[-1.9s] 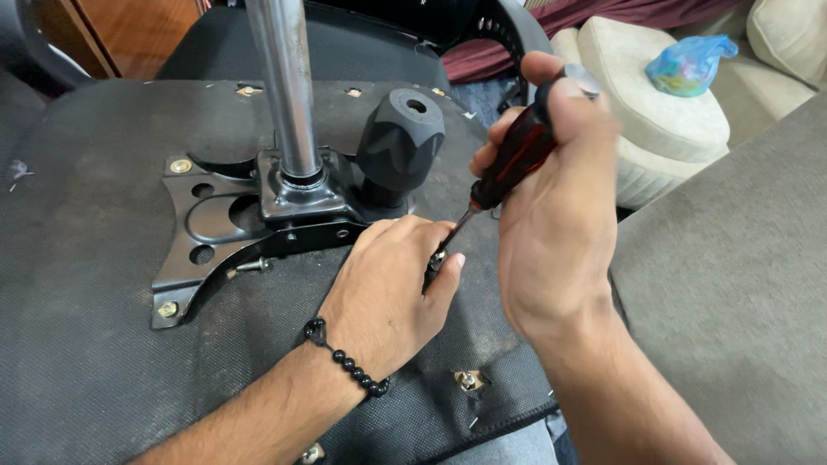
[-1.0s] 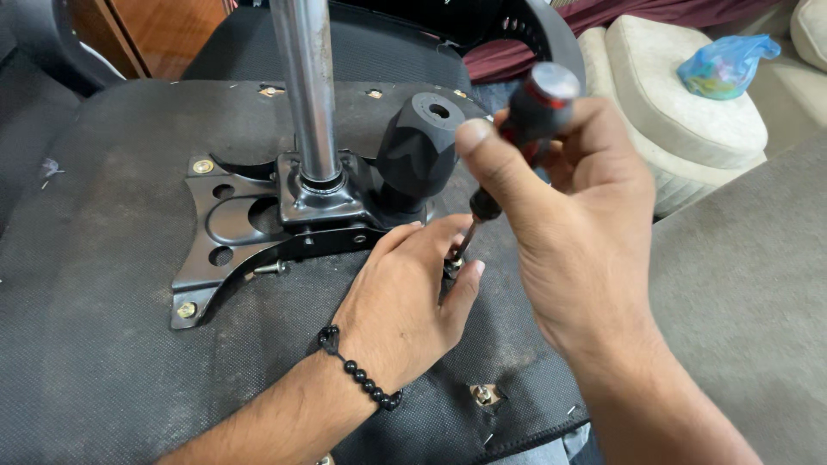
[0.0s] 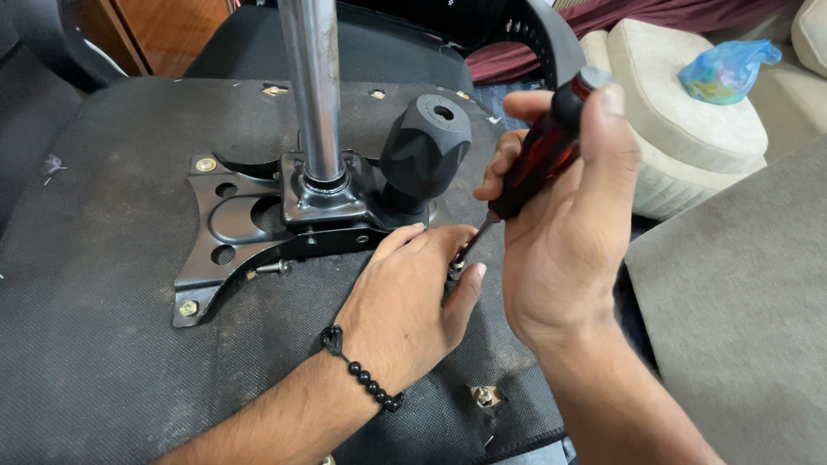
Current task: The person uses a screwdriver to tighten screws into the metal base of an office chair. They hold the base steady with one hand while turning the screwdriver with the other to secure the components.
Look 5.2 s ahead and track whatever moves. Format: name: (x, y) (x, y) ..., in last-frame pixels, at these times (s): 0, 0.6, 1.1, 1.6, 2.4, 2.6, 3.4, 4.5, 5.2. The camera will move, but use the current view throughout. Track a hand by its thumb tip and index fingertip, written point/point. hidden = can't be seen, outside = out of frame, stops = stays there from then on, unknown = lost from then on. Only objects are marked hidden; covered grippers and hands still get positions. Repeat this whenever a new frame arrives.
red and black screwdriver: (525, 176) (540, 188) (518, 178) (531, 204) (516, 192) (531, 212) (517, 179) (508, 202) (488, 199)
left hand: (480, 269)/(472, 243) (479, 271)/(472, 243) (477, 266)/(465, 237) (476, 268)/(471, 241) (471, 266)/(466, 236) (478, 267)/(475, 235) (478, 266)/(469, 238) (483, 260)/(470, 239) (477, 262)/(453, 264)
right hand: (628, 86)/(516, 112) (548, 86)/(548, 111) (523, 136)/(531, 117) (536, 108)/(537, 168) (496, 130)/(532, 140) (527, 121)/(535, 170) (518, 130)/(536, 141) (469, 124)/(501, 151) (477, 204)/(487, 159)

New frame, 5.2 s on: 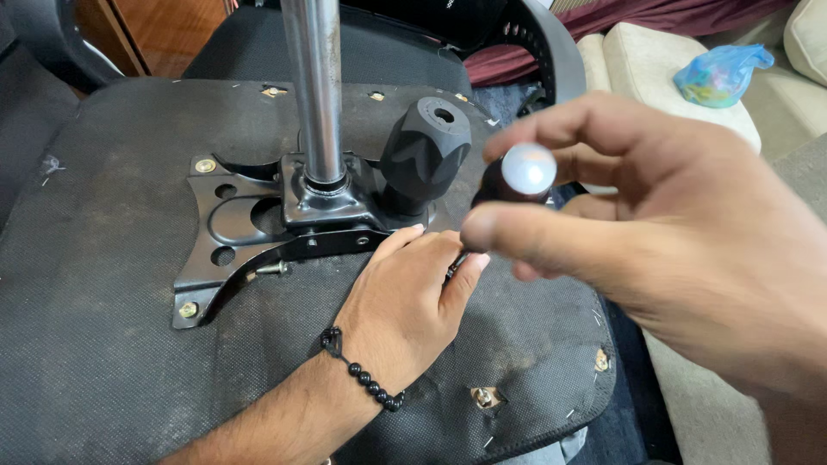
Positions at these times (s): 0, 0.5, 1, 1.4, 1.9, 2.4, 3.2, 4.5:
red and black screwdriver: (496, 201) (540, 217) (541, 212) (531, 202) (554, 221) (528, 180) (519, 197) (526, 214)
left hand: (481, 264)/(457, 266) (482, 263)/(478, 248) (477, 269)/(478, 253) (489, 260)/(476, 243) (484, 264)/(483, 245) (480, 265)/(474, 244) stops
right hand: (486, 207)/(494, 162) (539, 167)/(534, 145) (520, 161)/(531, 220) (557, 198)/(545, 132) (563, 129)/(555, 168) (590, 117)/(560, 123) (609, 102)/(510, 130) (552, 105)/(589, 145)

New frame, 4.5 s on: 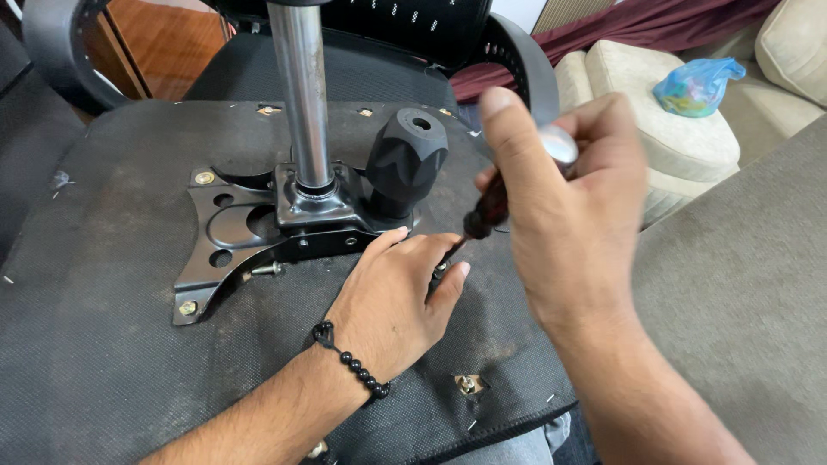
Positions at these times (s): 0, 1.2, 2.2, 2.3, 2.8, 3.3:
red and black screwdriver: (492, 207) (453, 204) (501, 178) (475, 177) (451, 207) (484, 269)
office chair seat with metal base: (326, 245) (326, 245) (326, 245) (326, 245) (332, 246) (350, 272)
left hand: (466, 265)/(454, 240) (455, 266)/(449, 257) (375, 209)/(344, 144) (334, 147)/(234, 47) (350, 88)/(314, 94) (394, 99)/(349, 90)
right hand: (508, 108)/(544, 143) (449, 110)/(454, 138) (456, 93)/(429, 89) (436, 101)/(403, 93) (432, 102)/(392, 112) (499, 139)/(473, 169)

